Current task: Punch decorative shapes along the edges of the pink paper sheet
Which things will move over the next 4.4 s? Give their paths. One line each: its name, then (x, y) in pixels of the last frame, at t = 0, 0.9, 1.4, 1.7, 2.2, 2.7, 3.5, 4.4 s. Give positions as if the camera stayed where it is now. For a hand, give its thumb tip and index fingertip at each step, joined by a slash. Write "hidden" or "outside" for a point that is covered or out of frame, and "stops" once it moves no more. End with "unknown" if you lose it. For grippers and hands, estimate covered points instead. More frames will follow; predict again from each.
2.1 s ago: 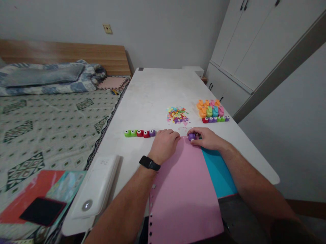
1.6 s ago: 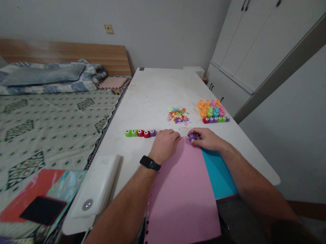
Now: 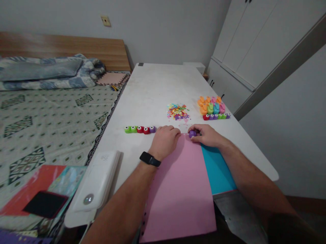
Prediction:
purple craft punch: (193, 134) (193, 131) (195, 125) (197, 124) (198, 121) (198, 121) (193, 127) (193, 129)
right hand: (192, 140)/(189, 133) (193, 136)/(189, 129) (194, 124)/(192, 123) (197, 119)/(194, 121) (201, 115)/(195, 120) (201, 115)/(195, 120) (193, 131)/(189, 124) (193, 134)/(188, 126)

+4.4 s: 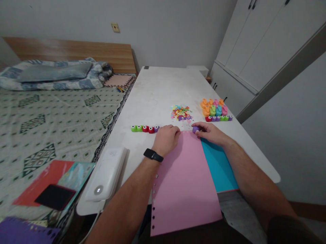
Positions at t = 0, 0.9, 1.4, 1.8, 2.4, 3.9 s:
purple craft punch: (196, 129) (196, 131) (196, 130) (196, 131) (196, 131) (199, 122)
right hand: (196, 134)/(191, 127) (195, 136)/(192, 130) (195, 136)/(192, 130) (195, 136)/(193, 131) (195, 136)/(193, 131) (197, 122)/(197, 121)

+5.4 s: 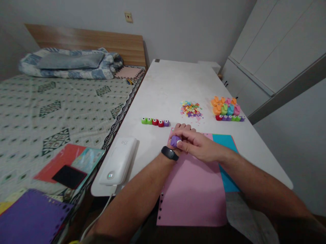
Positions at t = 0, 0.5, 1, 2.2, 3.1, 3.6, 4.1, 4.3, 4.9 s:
purple craft punch: (175, 142) (172, 145) (184, 135) (204, 117) (221, 117) (231, 117) (231, 116) (231, 116) (220, 120)
right hand: (177, 146)/(170, 139) (173, 153)/(167, 143) (186, 139)/(179, 131) (204, 120)/(203, 114) unknown

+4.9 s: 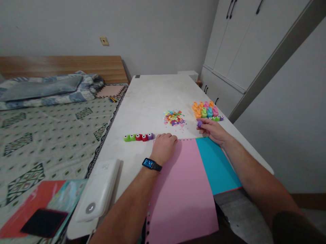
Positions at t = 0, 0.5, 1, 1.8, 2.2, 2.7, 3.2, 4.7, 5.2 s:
purple craft punch: (200, 124) (191, 123) (183, 120) (185, 120) (185, 121) (187, 122) (189, 119) (195, 119) (200, 119)
right hand: (200, 126)/(197, 120) (190, 123)/(192, 124) (179, 116)/(183, 121) (181, 114)/(185, 120) (181, 116)/(185, 120) (184, 117)/(188, 122) (187, 114)/(190, 119) (195, 114)/(196, 120) (201, 114)/(199, 119)

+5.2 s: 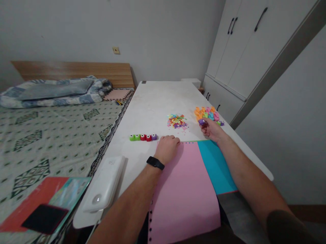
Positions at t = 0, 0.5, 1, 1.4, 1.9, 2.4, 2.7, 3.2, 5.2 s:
purple craft punch: (202, 123) (206, 124) (205, 124) (206, 126) (207, 127) stops
green craft punch: (132, 138) (132, 138) (132, 138) (132, 138) (132, 138) (132, 138) (132, 138) (132, 138) (148, 119)
right hand: (203, 118)/(201, 122) (202, 120)/(204, 122) (203, 125)/(205, 125) (206, 130)/(206, 125) (204, 129)/(207, 128) (202, 131)/(208, 130) (205, 132)/(208, 129) (210, 128)/(211, 127) (149, 118)/(150, 117)

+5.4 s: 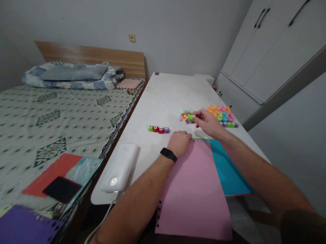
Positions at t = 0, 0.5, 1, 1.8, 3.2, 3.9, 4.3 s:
pink paper sheet: (193, 184) (191, 181) (193, 179) (193, 178) (193, 177) (195, 177) (197, 177)
green craft punch: (191, 118) (206, 128) (210, 129) (208, 130) stops
left hand: (192, 139)/(190, 141) (187, 136)/(186, 138) (188, 134)/(186, 136) stops
right hand: (191, 117)/(193, 116) (205, 130)/(204, 125) (207, 133)/(209, 126) (207, 134)/(207, 127) (206, 135)/(204, 129) stops

